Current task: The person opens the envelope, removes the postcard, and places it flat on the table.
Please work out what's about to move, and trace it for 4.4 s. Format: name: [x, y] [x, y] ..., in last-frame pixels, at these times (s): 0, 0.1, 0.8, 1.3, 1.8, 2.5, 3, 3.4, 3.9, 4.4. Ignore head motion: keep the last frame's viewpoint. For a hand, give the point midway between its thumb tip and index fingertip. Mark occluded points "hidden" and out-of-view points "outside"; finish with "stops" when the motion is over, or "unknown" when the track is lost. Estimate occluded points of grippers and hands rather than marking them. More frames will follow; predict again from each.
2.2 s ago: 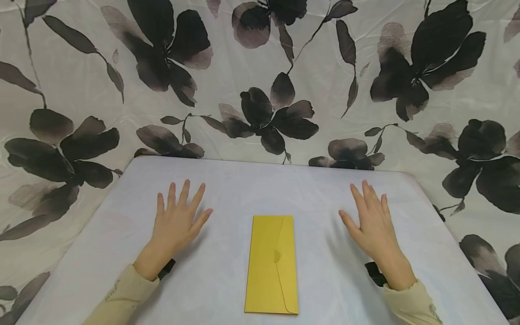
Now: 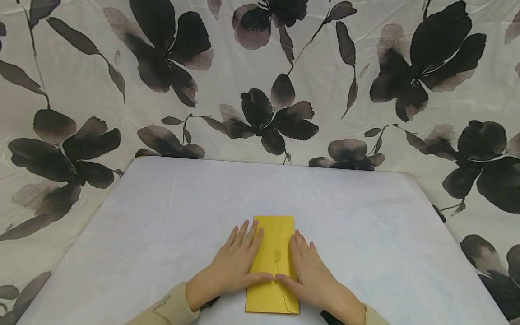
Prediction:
left hand: [261, 249] [263, 252] [266, 264] [267, 265] [266, 267] [266, 266] [266, 266] [266, 266] [271, 265] [280, 262]

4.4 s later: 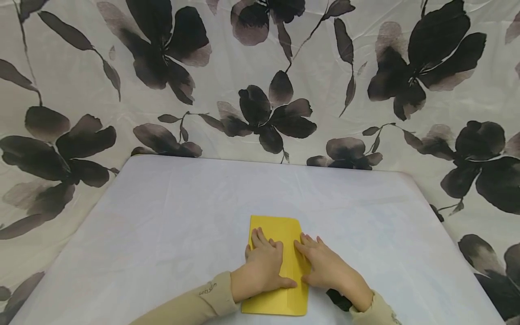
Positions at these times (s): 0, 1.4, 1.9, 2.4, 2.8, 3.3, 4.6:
left hand: [277, 261] [285, 254] [284, 253] [284, 253] [284, 253] [283, 255] [281, 262]

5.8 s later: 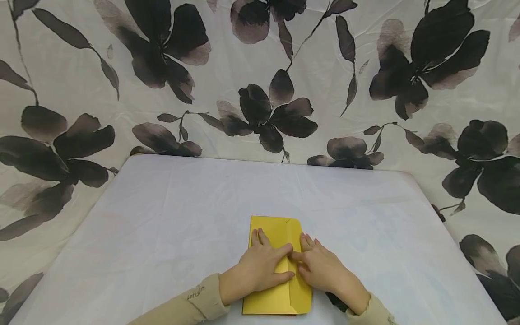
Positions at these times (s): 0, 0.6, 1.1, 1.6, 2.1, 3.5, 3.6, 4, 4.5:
right hand: [287, 259] [289, 256] [291, 244] [288, 244] [287, 248] [289, 251] [289, 251] [291, 251] [296, 251]

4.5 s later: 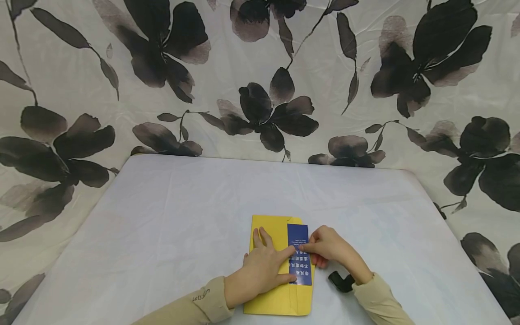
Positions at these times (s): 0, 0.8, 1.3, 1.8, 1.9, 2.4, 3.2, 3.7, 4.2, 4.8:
blue postcard with white text: [295, 255] [302, 254] [312, 254] [324, 255] [328, 256] [336, 256] stops
left hand: [288, 263] [287, 264] [286, 264] [285, 266] [286, 264] [290, 263] [289, 263] [286, 259] [274, 262] [275, 275]
right hand: [297, 250] [307, 250] [317, 249] [329, 251] [331, 251] [340, 251] [341, 253] [340, 243] [328, 243] unknown

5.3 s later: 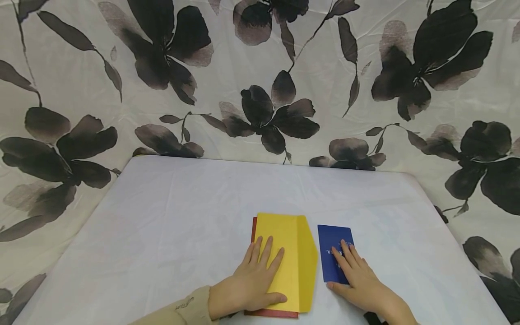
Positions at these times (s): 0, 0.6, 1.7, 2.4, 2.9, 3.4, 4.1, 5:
yellow envelope: [279, 261] [283, 256] hidden [302, 239] [305, 238] [313, 233] [325, 226] [336, 219]
blue postcard with white text: [339, 254] [341, 247] [356, 237] [359, 235] [362, 233] [370, 227] [381, 219] [389, 208]
right hand: [319, 264] [322, 256] [338, 244] unknown

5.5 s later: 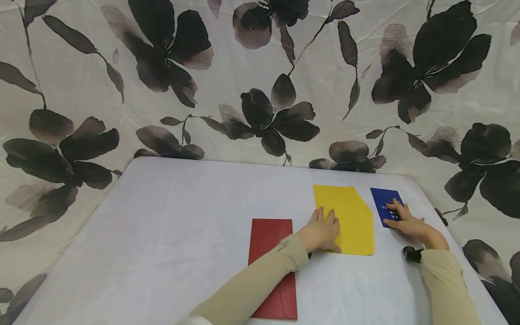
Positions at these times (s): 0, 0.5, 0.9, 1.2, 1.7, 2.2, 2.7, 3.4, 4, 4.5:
yellow envelope: [340, 218] [342, 218] [343, 218] [343, 218] [344, 214] [349, 208] [350, 207] [352, 206] [356, 206] [359, 205]
blue postcard with white text: [391, 208] [391, 207] [392, 208] [392, 208] [392, 206] [395, 200] [397, 199] [397, 200] [401, 200] hidden
left hand: [330, 235] [333, 233] [335, 239] [337, 247] [338, 244] [341, 237] [343, 234] [345, 247] [350, 247] [352, 247]
right hand: [375, 212] [376, 212] [378, 214] [375, 225] [376, 220] [379, 214] [381, 212] [379, 216] [383, 218] unknown

